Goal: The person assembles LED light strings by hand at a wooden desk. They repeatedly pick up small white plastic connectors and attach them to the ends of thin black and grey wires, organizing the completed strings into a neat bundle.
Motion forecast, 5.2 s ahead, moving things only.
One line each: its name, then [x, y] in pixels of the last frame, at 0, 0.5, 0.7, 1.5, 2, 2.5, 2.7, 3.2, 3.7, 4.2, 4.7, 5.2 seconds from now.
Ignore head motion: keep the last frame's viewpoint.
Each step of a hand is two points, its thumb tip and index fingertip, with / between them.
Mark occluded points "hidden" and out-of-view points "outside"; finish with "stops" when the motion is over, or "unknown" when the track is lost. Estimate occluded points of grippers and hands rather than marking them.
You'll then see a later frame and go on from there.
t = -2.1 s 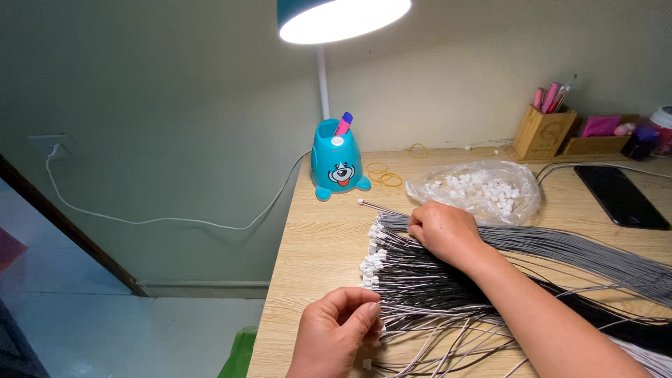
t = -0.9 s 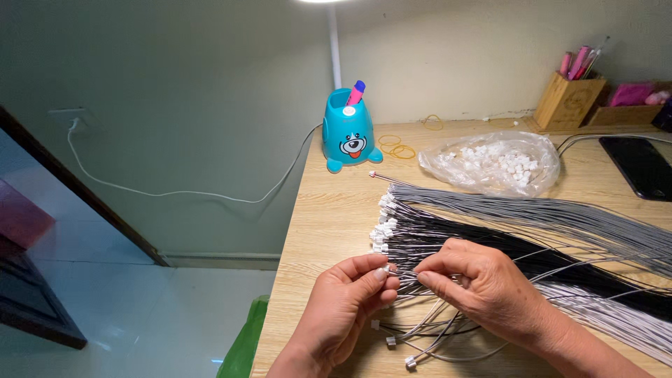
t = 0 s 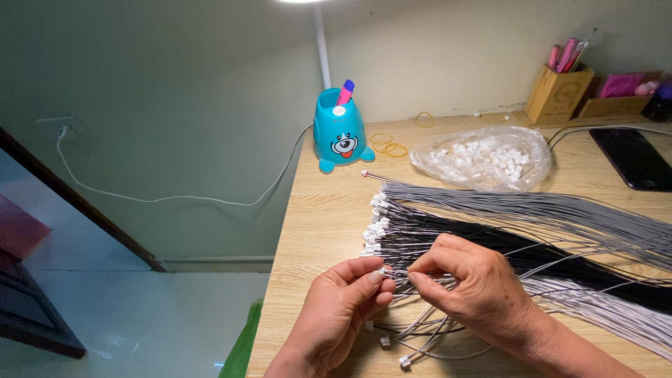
white connector with wires: [382, 272] [384, 272] [384, 271] [389, 274] [397, 277] [402, 319] [407, 354] hidden hidden hidden hidden hidden
white connector with wires: hidden hidden hidden hidden hidden hidden [382, 294] [390, 288] [400, 285] [410, 282] [401, 281] [400, 276]
thin grey wire: hidden hidden hidden hidden hidden hidden hidden hidden [521, 203] [539, 210] [561, 266] [552, 265]
left hand: [382, 275]/[383, 264] [384, 277]/[383, 265] [383, 277]/[381, 264] [389, 278]/[386, 268] [395, 280]/[394, 270] [366, 279]/[366, 257] [384, 308]/[380, 299] [379, 293]/[384, 296] [421, 298]/[420, 285] [407, 281]/[408, 277] [398, 280]/[399, 274] [397, 279]/[394, 272]
right hand: [414, 276]/[415, 280] [418, 276]/[420, 283] [421, 278]/[421, 285] [410, 275]/[414, 285] [409, 278]/[415, 291] [416, 309]/[427, 316] [422, 320]/[421, 322] [433, 198]/[428, 196] [425, 192]/[425, 197] [446, 194]/[437, 193] [432, 283]/[431, 285] [427, 282]/[426, 282]

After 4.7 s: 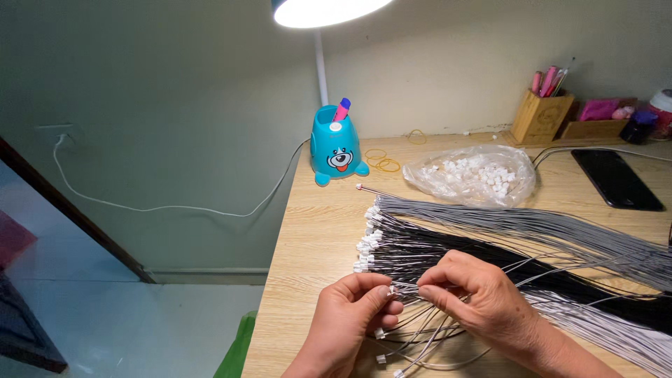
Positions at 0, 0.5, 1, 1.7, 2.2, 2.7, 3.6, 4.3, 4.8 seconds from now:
white connector with wires: [392, 290] [391, 285] [389, 286] [391, 287] [391, 285] [395, 290] [405, 357] hidden hidden
thin grey wire: [541, 275] [532, 274] [532, 275] [531, 276] [531, 276] [529, 277] [516, 282] hidden hidden
white connector with wires: hidden hidden hidden hidden hidden hidden [365, 292] [379, 290] [384, 280]
left hand: [389, 289]/[390, 283] [388, 287]/[386, 281] [385, 286]/[385, 281] [386, 288]/[386, 282] [387, 287]/[387, 281] [391, 292]/[391, 284] [366, 294]/[360, 291] [382, 296]/[380, 288] [392, 286]/[382, 279]
right hand: [421, 291]/[421, 293] [417, 291]/[415, 290] [418, 291]/[420, 298] [419, 291]/[419, 300] [420, 292]/[420, 300] [412, 293]/[413, 302] [407, 334]/[419, 341] [435, 202]/[424, 196] [415, 207]/[417, 210]

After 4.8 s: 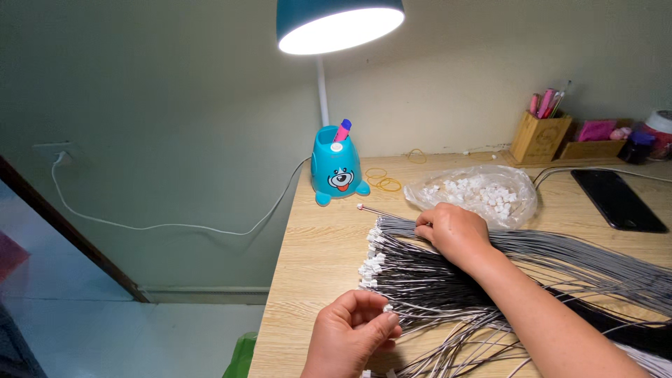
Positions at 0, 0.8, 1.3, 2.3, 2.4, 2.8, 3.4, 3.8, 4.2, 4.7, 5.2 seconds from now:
white connector with wires: [388, 309] [382, 306] [384, 307] [387, 310] [386, 311] [389, 312] [392, 315] [398, 320] [400, 324] [411, 372] [397, 374]
thin grey wire: [520, 240] [520, 242] [538, 254] [536, 304] [538, 304] [537, 301] [537, 302] [538, 303] [536, 305] [533, 304] hidden
left hand: [397, 316]/[387, 307] [381, 306]/[385, 298] [383, 309]/[386, 299] [385, 312]/[388, 303] [385, 312]/[388, 303] [387, 313]/[387, 305] [392, 317]/[389, 308] [395, 322]/[393, 314] [398, 327]/[394, 323] [353, 301]/[355, 299] [369, 324]/[354, 304]
right hand: [419, 230]/[420, 233] [418, 234]/[420, 237] [442, 230]/[435, 223] [408, 321]/[408, 321] [414, 315]/[416, 323] [413, 315]/[416, 325] [412, 320]/[413, 331] [413, 324]/[416, 335] [413, 326]/[417, 336] [421, 362]/[424, 365] [428, 333]/[415, 328]

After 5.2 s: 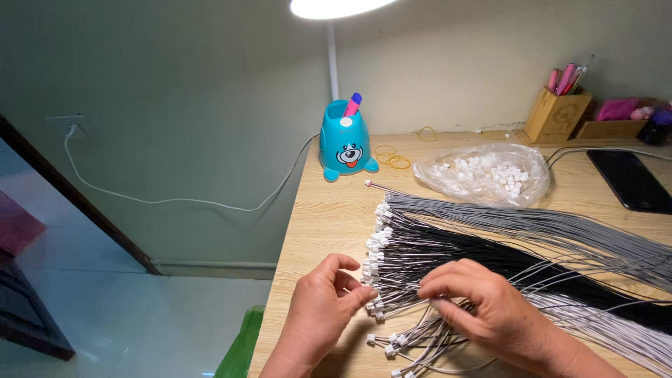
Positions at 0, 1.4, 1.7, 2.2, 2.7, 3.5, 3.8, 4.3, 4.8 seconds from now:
white connector with wires: [374, 291] [377, 265] [383, 271] [384, 273] [385, 274] [393, 279] [399, 283] [405, 320] [394, 338]
left hand: [375, 292]/[361, 274] [379, 269]/[379, 257] [383, 273]/[382, 262] [386, 277]/[385, 267] [385, 278]/[386, 267] [393, 283]/[394, 273] [397, 285]/[398, 277] [360, 264]/[360, 255] [368, 279]/[369, 276]
right hand: [433, 302]/[421, 297] [430, 260]/[429, 259] [416, 277]/[419, 281] [417, 277]/[418, 285] [418, 278]/[421, 288] [414, 283]/[415, 293] [411, 285]/[413, 297] [422, 317]/[427, 325] [434, 252]/[424, 249]

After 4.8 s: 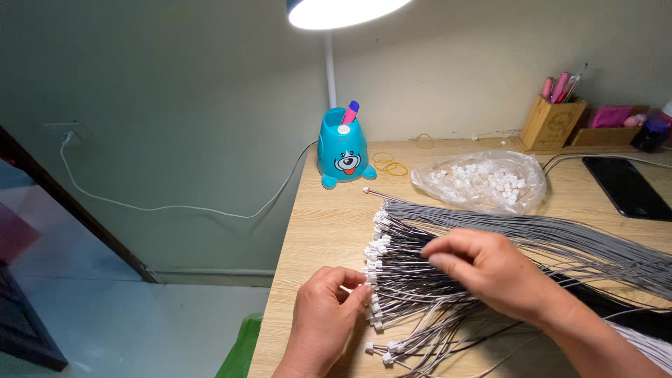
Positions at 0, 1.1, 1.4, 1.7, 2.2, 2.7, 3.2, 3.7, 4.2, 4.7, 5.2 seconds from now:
white connector with wires: [369, 285] [386, 277] [386, 275] [383, 273] [392, 281] [389, 281] [389, 279] [390, 281] stops
thin grey wire: hidden [531, 226] [541, 262] [545, 271] [543, 273] stops
left hand: [367, 287]/[368, 285] [385, 277]/[388, 272] [385, 275]/[389, 269] [383, 275]/[383, 264] [391, 282]/[395, 276] [387, 281]/[390, 274] [385, 280]/[390, 274] [387, 282]/[391, 275] [391, 284]/[395, 279] stops
right hand: [433, 260]/[423, 257] [438, 206]/[439, 214] [445, 247]/[430, 243] [428, 273]/[421, 269] [406, 282]/[406, 286] [416, 278]/[420, 286] [413, 283]/[417, 290] [415, 280]/[416, 287] [419, 287]/[419, 289] [423, 292]/[421, 297] [427, 287]/[427, 295]

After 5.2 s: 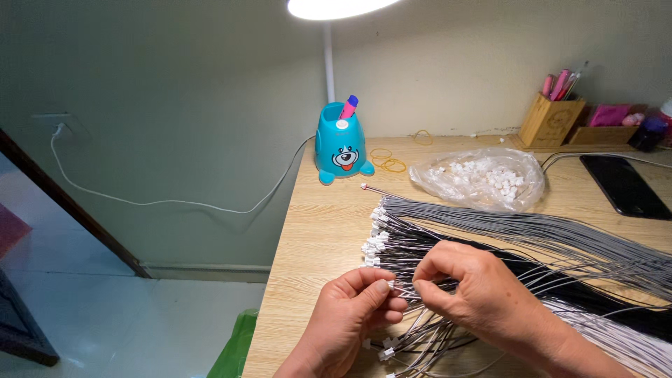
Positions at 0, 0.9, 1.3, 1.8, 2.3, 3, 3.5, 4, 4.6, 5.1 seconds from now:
white connector with wires: [391, 285] [393, 286] [395, 287] [398, 292] [401, 345] [392, 346] [387, 335] hidden hidden hidden
white connector with wires: hidden hidden hidden hidden hidden hidden hidden [373, 271] [383, 277] [393, 279]
left hand: [389, 284]/[394, 280] [391, 287]/[397, 280] [393, 286]/[397, 280] [394, 291]/[398, 286] [375, 299]/[375, 292] [373, 306]/[371, 295] [363, 297]/[357, 304] [375, 277]/[364, 253] [386, 278]/[386, 273] [394, 277]/[394, 277]
right hand: [426, 287]/[426, 294] [418, 292]/[418, 299] [413, 294]/[417, 301] [409, 295]/[412, 304] [430, 337]/[430, 351] [430, 333]/[432, 334] [414, 292]/[420, 290] [412, 290]/[415, 294] [414, 301]/[418, 305] [418, 203]/[412, 198]

